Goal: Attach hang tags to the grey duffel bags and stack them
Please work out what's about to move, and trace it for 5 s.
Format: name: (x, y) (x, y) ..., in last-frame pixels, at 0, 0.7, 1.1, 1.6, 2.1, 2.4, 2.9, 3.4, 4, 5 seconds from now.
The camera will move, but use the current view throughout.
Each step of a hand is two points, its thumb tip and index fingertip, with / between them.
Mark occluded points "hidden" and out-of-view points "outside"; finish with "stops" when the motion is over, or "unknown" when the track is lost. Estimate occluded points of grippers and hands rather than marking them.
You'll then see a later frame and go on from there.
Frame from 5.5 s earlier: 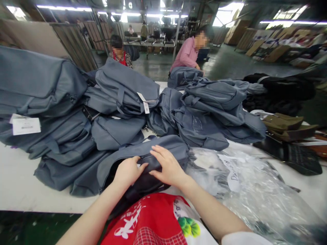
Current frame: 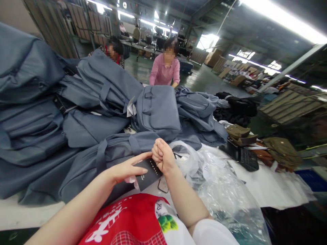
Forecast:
black and white hang tag set: (147, 173) (139, 155) (141, 158) (142, 164) (143, 161) (143, 161) (142, 159) (144, 167) (143, 162) (86, 227)
left hand: (147, 172)/(154, 156) (135, 167)/(145, 158) (140, 167)/(141, 156) (138, 166)/(139, 155) (139, 165)/(140, 153) (139, 165)/(140, 155) (141, 165)/(141, 159) (138, 173)/(144, 170) (136, 176)/(144, 167) (105, 205)/(108, 192)
right hand: (158, 141)/(161, 148) (160, 149)/(152, 158) (147, 161)/(149, 167) (148, 158)/(147, 174) (148, 158)/(148, 171) (147, 159)/(148, 171) (147, 160)/(148, 171) (146, 163)/(147, 178) (145, 160)/(145, 172) (116, 171)/(121, 174)

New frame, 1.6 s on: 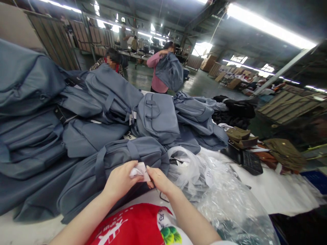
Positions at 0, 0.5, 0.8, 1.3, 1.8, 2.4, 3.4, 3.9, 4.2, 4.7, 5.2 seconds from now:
grey duffel bag: (110, 171) (110, 171) (110, 171) (110, 171) (110, 171) (110, 171) (110, 171) (110, 171) (110, 171) (113, 176) (117, 174)
black and white hang tag set: (142, 172) (142, 169) (143, 170) (141, 168) (143, 175) (143, 170) (94, 240) outside (75, 237) (79, 201) (87, 195)
left hand: (138, 175)/(138, 163) (139, 173)/(140, 161) (139, 173)/(140, 162) (141, 174)/(141, 167) (138, 182)/(144, 179) (136, 185)/(144, 175) (104, 218)/(107, 204) outside/(85, 240) (59, 220)/(69, 219) (72, 182)/(79, 185) (100, 184)/(99, 179)
right hand: (148, 166)/(148, 183) (148, 166)/(148, 180) (147, 167)/(148, 180) (147, 167)/(148, 180) (146, 171)/(148, 187) (145, 167)/(145, 180) (116, 181)/(121, 184) (76, 212)/(69, 211) (96, 174)/(101, 170) (90, 172)/(90, 166) (96, 171)/(99, 173)

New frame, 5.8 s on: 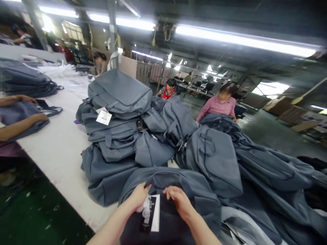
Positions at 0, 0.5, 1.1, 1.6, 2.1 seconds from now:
black and white hang tag set: (151, 213) (155, 205) (159, 211) (168, 216) (151, 212)
left hand: (151, 183)/(153, 184) (154, 184)/(153, 187) (153, 194)/(155, 196) (148, 183)/(145, 188) (117, 213)/(114, 204)
right hand: (169, 190)/(173, 200) (160, 235)/(153, 206) (176, 204)/(165, 197) (171, 222)/(170, 219) (225, 227)/(228, 219)

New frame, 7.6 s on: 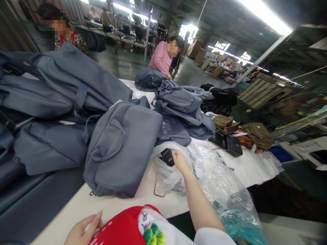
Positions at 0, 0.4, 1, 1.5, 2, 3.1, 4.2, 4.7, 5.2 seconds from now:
black and white hang tag set: (167, 157) (144, 168) (124, 191) (125, 188) (121, 191) (114, 193) (109, 196) (97, 224) (106, 200)
left hand: (103, 214)/(99, 232) (121, 187)/(120, 167) (118, 201)/(117, 183) (107, 210)/(114, 197) (85, 196)/(92, 193) (112, 185)/(111, 185) (110, 192)/(108, 196) (100, 233)/(108, 220) (108, 206)/(110, 197)
right hand: (174, 154)/(173, 157) (161, 168)/(161, 174) (131, 188)/(128, 185) (132, 188)/(134, 186) (137, 185)/(137, 180) (122, 185)/(124, 183) (116, 195)/(118, 186) (112, 212)/(102, 198) (121, 174)/(124, 177)

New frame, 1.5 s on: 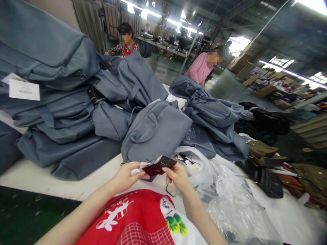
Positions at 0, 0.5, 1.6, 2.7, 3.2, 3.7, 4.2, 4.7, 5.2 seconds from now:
black and white hang tag set: (157, 166) (155, 167) (149, 166) (145, 167) (139, 179) (143, 169) (141, 170) (137, 174) (144, 168)
left hand: (145, 174)/(148, 169) (135, 158)/(136, 159) (150, 159)/(147, 160) (147, 164)/(143, 167) (140, 186)/(143, 182) (145, 173)/(144, 169) (141, 174)/(140, 171) (138, 178)/(134, 175) (135, 154)/(130, 155)
right hand: (163, 168)/(163, 169) (168, 167)/(166, 165) (156, 163)/(155, 163) (150, 168)/(150, 164) (151, 175)/(144, 164) (160, 153)/(160, 157) (142, 171)/(144, 171) (145, 166)/(148, 175) (146, 164)/(148, 169)

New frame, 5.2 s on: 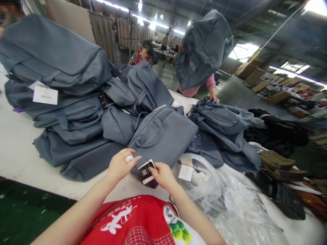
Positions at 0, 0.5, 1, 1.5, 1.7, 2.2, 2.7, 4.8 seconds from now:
grey duffel bag: (162, 140) (162, 140) (162, 140) (153, 146) (155, 146) (157, 150) (157, 145) hidden
black and white hang tag set: (148, 173) (126, 178) (113, 164) (128, 144) (130, 145) (133, 150) (133, 150) hidden
left hand: (140, 158)/(135, 159) (135, 162)/(136, 162) (124, 150)/(124, 155) (136, 134)/(138, 136) (138, 135)/(141, 135) (141, 140)/(141, 141) (139, 140)/(140, 140) unknown
right hand: (151, 169)/(152, 174) (137, 173)/(141, 177) (137, 151)/(136, 152) (139, 135)/(139, 130) (137, 138)/(137, 136) (144, 138)/(142, 139) (141, 140)/(139, 142) (154, 138)/(149, 137)

